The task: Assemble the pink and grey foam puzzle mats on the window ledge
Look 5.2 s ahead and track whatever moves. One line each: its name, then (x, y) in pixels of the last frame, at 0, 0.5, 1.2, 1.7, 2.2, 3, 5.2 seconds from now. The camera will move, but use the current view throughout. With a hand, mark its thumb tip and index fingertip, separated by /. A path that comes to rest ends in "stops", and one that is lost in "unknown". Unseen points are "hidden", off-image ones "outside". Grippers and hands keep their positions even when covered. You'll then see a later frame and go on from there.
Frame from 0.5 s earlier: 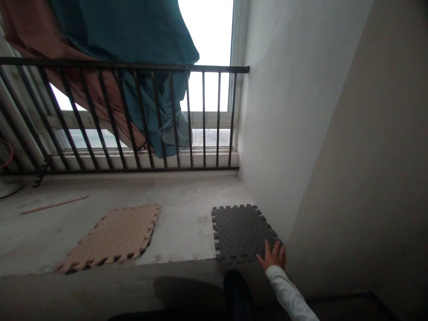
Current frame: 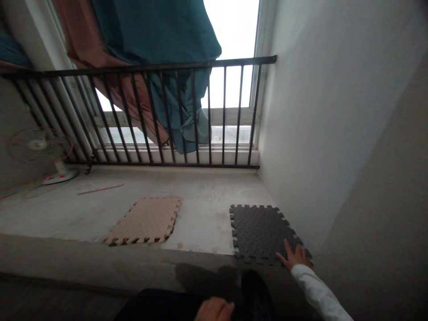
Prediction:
grey foam puzzle mat: (263, 233) (258, 231) (259, 230) (262, 229) (261, 229) (258, 226) (240, 194)
pink foam puzzle mat: (147, 219) (147, 219) (148, 219) (206, 228) stops
pink foam puzzle mat: hidden hidden hidden (148, 217) (148, 217) (148, 217) (257, 222)
left hand: (219, 302)/(227, 287) (166, 244)/(170, 234) (169, 229)/(171, 228) (237, 250)/(238, 239) (233, 254)/(236, 241) (232, 246)/(234, 235) (236, 229)/(231, 215)
right hand: (276, 254)/(285, 242) (273, 246)/(272, 234) (275, 252)/(271, 235) (274, 250)/(271, 233) (274, 251)/(270, 233) (255, 226)/(257, 214) unknown

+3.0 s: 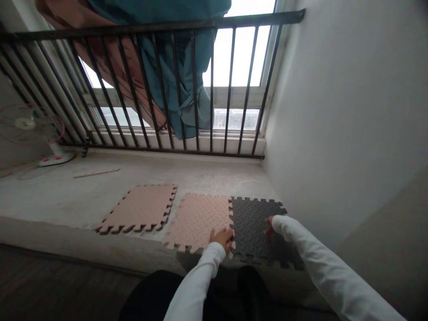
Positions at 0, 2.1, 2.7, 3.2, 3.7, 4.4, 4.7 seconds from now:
grey foam puzzle mat: (261, 227) (253, 214) stops
pink foam puzzle mat: (140, 207) (260, 221) (251, 213) (251, 190) (251, 188) stops
left hand: (229, 242)/(233, 230) (235, 225)/(231, 209) (205, 228)/(201, 218) stops

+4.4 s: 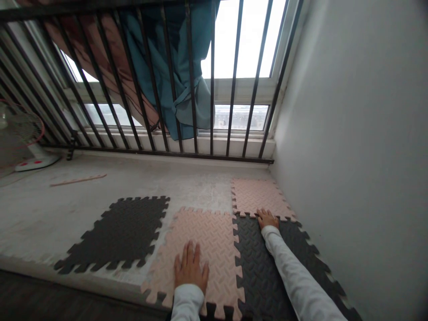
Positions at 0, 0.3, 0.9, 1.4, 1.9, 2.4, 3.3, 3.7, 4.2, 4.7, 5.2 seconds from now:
grey foam puzzle mat: (120, 232) (120, 232) (120, 232) (120, 232) (120, 232) (122, 231) (204, 192) (211, 194) stops
left hand: (202, 262)/(198, 243) (202, 262)/(198, 243) (202, 262)/(198, 243) (202, 262)/(198, 244) (202, 262)/(198, 244) (163, 250)/(167, 242) (227, 206)/(231, 201) (236, 209)/(240, 206) (234, 210)/(238, 207) (234, 209)/(235, 202) (209, 209)/(200, 200)
right hand: (260, 216)/(257, 209) (252, 219)/(256, 210) (229, 228)/(237, 213) (291, 191)/(311, 178) (270, 222)/(279, 214) (273, 243)/(273, 229) (268, 222)/(273, 213) unknown

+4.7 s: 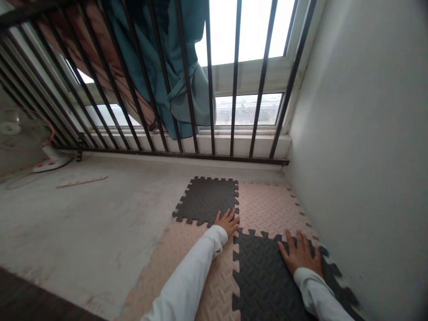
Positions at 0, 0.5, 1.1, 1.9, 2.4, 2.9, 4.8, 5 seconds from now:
pink foam puzzle mat: (186, 267) (186, 267) (186, 267) (186, 267) (186, 267) (186, 267) hidden outside
left hand: (235, 223)/(237, 213) (205, 220)/(197, 208) (205, 221)/(199, 208) (205, 221)/(199, 208) (204, 221)/(199, 209) (210, 295)/(210, 266) unknown
right hand: (279, 244)/(287, 231) (278, 241)/(286, 230) (233, 188)/(234, 185) (230, 183)/(236, 178) (217, 235)/(232, 218) outside/(232, 318) (294, 318)/(304, 292) (294, 319)/(304, 292)

